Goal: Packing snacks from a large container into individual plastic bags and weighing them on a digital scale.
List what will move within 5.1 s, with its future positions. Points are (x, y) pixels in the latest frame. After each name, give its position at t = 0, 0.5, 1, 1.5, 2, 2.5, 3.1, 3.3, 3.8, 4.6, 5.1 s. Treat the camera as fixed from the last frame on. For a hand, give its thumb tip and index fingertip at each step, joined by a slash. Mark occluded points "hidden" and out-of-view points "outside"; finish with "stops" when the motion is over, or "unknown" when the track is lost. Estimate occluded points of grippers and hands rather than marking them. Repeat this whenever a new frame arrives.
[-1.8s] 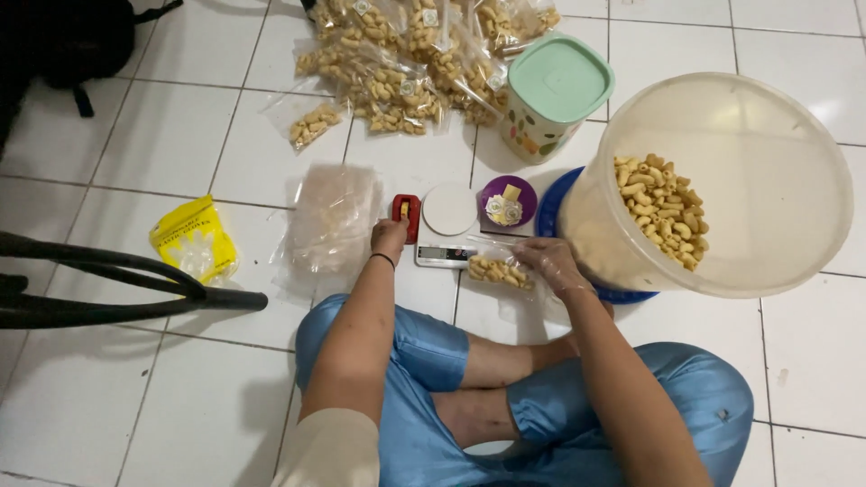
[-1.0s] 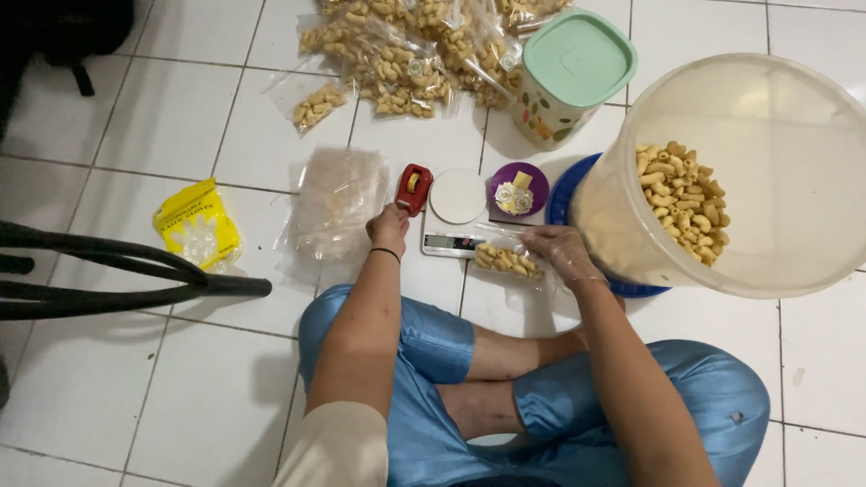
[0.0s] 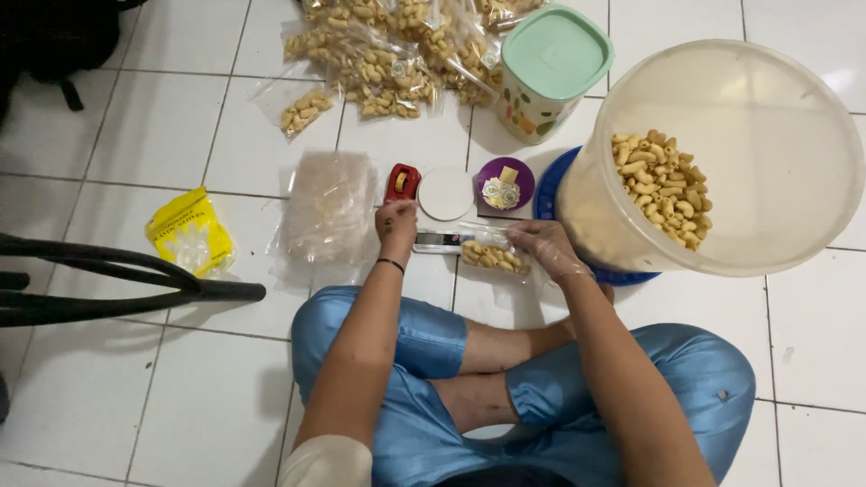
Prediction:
clear bag filled with snacks: (494, 253) (503, 253) (504, 254) (505, 256) (506, 251) (504, 264) (497, 264) (492, 271) (491, 259) (486, 244) (487, 247)
left hand: (411, 207)/(416, 203) (489, 239)/(482, 197) (491, 237)/(486, 197) (491, 235)/(469, 202) (493, 237)/(482, 232) (493, 244)/(496, 246) (486, 251)/(487, 249) (488, 251)/(490, 249) (478, 234)/(480, 236) (461, 218)/(464, 219) (480, 224)/(475, 226)
right hand: (510, 237)/(507, 233) (507, 237)/(505, 233) (504, 237)/(503, 228) (503, 237)/(498, 229) (514, 240)/(510, 206) (513, 251)/(501, 215) (512, 257)/(507, 249) (499, 261)/(499, 255) (521, 246)/(517, 246) (526, 225)/(525, 225) (522, 234)/(532, 212)

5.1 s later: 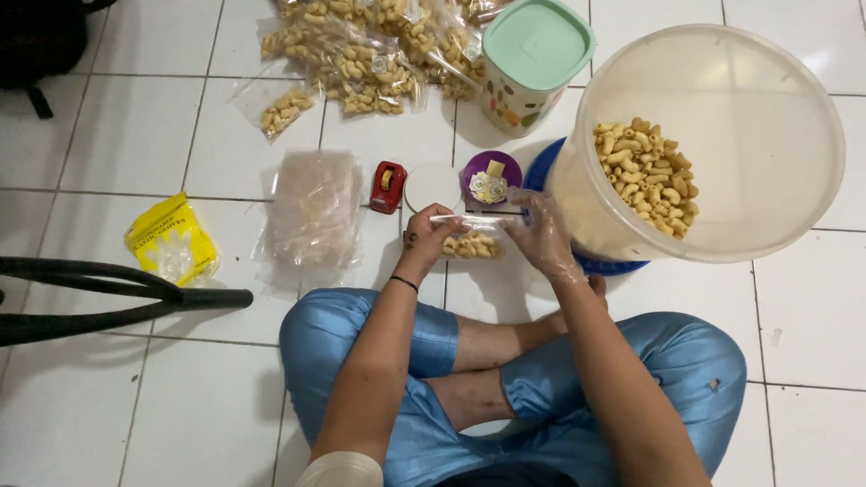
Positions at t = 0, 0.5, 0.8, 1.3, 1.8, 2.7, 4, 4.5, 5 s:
clear bag filled with snacks: (471, 242) (473, 253) (476, 257) (472, 248) (480, 235) (419, 229) hidden hidden hidden
clear plastic bag: hidden hidden hidden hidden hidden hidden (301, 219) (305, 233) (365, 223)
left hand: (463, 220)/(458, 221) (472, 239)/(471, 238) (471, 241)/(475, 241) (462, 229)/(463, 227) (455, 216)/(450, 203) (373, 184)/(373, 181) (284, 236)/(271, 226) (272, 233)/(262, 241) (355, 198)/(334, 190)
right hand: (505, 228)/(514, 205) (494, 251)/(491, 241) (487, 251)/(488, 243) (502, 235)/(506, 237) (510, 218)/(512, 215) (451, 211)/(456, 210) (311, 255)/(288, 217) (321, 237)/(317, 235) (345, 214)/(361, 211)

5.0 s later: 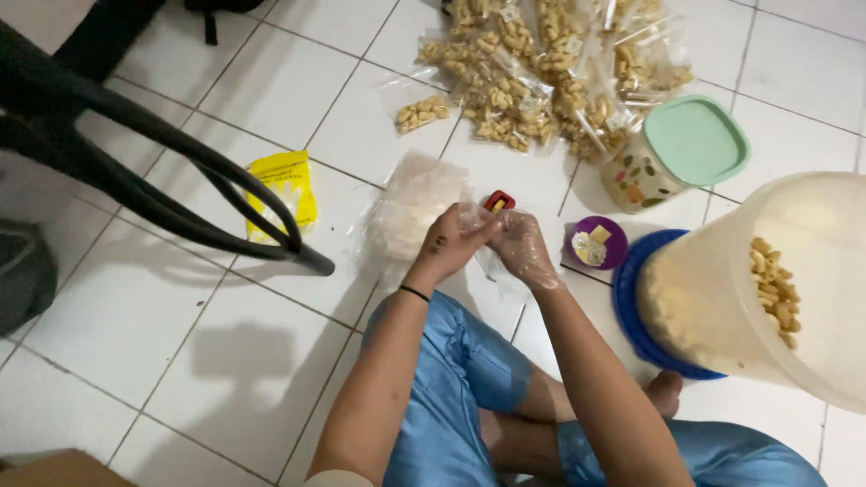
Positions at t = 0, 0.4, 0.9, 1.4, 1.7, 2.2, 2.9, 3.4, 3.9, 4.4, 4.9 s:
clear plastic bag: (490, 249) (581, 310) (590, 318) (591, 311) (590, 318) (590, 316) (592, 317) (590, 315) (588, 311) stops
left hand: (500, 225)/(470, 209) (561, 301)/(554, 287) (578, 316)/(570, 298) (570, 305)/(573, 301) (573, 298)/(564, 314) (580, 307)/(575, 298) (588, 305)/(582, 302) (586, 304)/(585, 302) (583, 303)/(580, 302) (588, 304)/(585, 308) (618, 336)/(596, 343)
right hand: (473, 234)/(488, 236) (603, 314)/(613, 319) (599, 322)/(600, 327) (602, 323)/(616, 302) (584, 329)/(584, 323) (584, 330)/(583, 329) (594, 330)/(594, 327) (583, 335)/(583, 333) (581, 328)/(578, 331) (575, 324)/(571, 314) (590, 322)/(596, 286)

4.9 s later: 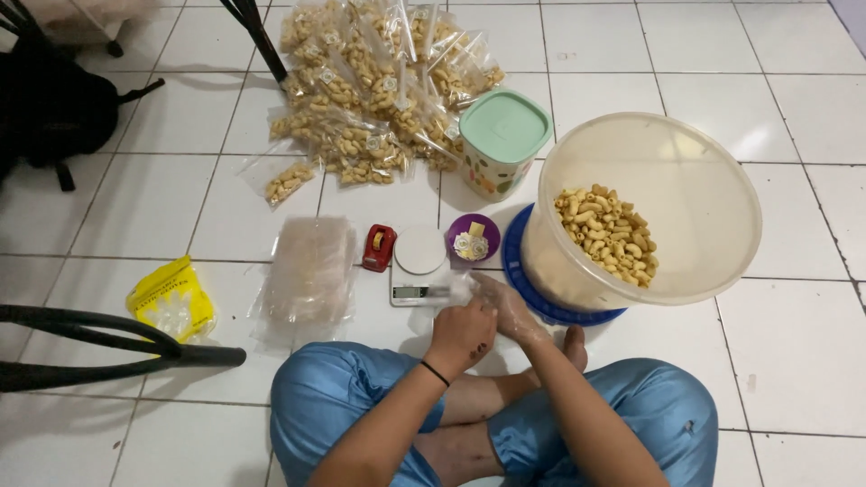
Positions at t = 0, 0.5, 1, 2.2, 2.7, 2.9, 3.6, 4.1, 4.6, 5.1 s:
clear plastic bag: (470, 292) (461, 289) (466, 293) (466, 299) (469, 305) (469, 309) (469, 312) (467, 310) (470, 304) (475, 293)
left hand: (492, 311)/(479, 325) (426, 255)/(435, 268) (448, 275)/(446, 275) (456, 278)/(461, 280) (465, 275)/(472, 276) (455, 275)/(461, 273) (446, 277)/(451, 286) (441, 282)/(445, 290) (444, 277)/(449, 291) (439, 273)/(447, 281)
right hand: (478, 307)/(473, 274) (470, 303)/(473, 274) (467, 313)/(464, 276) (460, 323)/(464, 265) (460, 324)/(453, 295) (460, 319)/(462, 288) (444, 325)/(456, 318) (460, 323)/(459, 319) (466, 315)/(462, 314) (520, 313)/(491, 305)

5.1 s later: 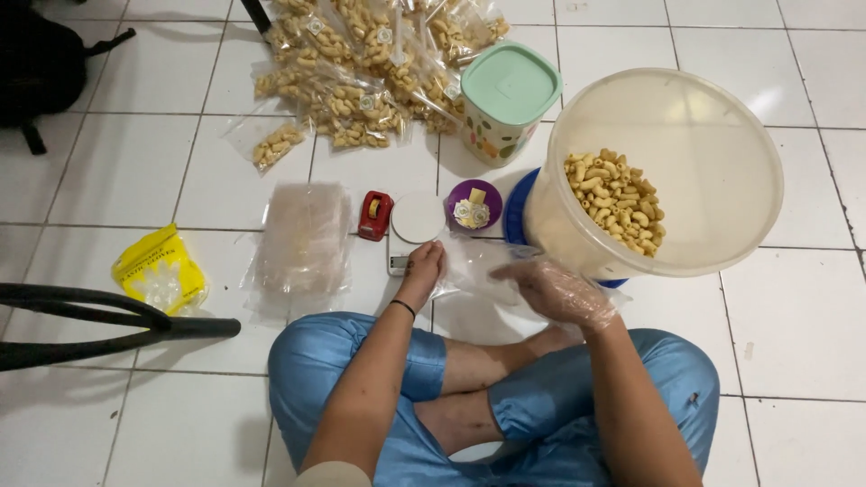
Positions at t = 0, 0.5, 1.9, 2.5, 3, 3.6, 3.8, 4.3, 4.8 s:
clear plastic bag: (478, 268) (480, 271) (482, 264) (475, 270) (477, 268) (481, 275) (479, 271) (493, 256) (490, 253)
left hand: (440, 247)/(448, 254) (447, 250)/(454, 260) (442, 241)/(451, 254) (439, 240)/(450, 250) (441, 242)/(450, 258) (450, 247)/(455, 261) (447, 246)/(454, 261) (449, 244)/(457, 254) (457, 247)/(465, 252)
right hand: (525, 288)/(495, 280) (517, 297)/(495, 279) (516, 277)/(486, 261) (485, 272)/(479, 277) (491, 259)/(469, 266) (476, 296)/(468, 243) (480, 281)/(474, 254) (500, 268)/(537, 222) (545, 246)/(554, 206)

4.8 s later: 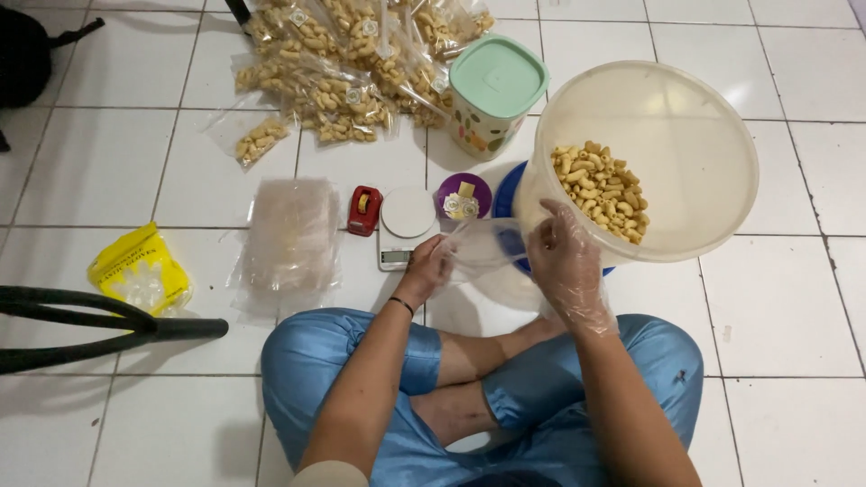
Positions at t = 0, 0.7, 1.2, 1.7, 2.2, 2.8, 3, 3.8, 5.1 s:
clear plastic bag: (479, 246) (465, 234) (465, 241) (473, 247) (480, 254) (472, 246) (469, 250) (462, 252) (460, 250)
handful of yellow snacks: hidden hidden hidden hidden hidden (551, 227) (512, 251) (460, 226) (451, 260)
right hand: (535, 238)/(543, 198) (575, 246)/(581, 227) (584, 219)/(579, 216) (542, 223)/(531, 162) (527, 234)/(540, 226) (549, 234)/(524, 232) (518, 267)/(503, 255) (470, 241)/(450, 215) (469, 213)/(439, 209)

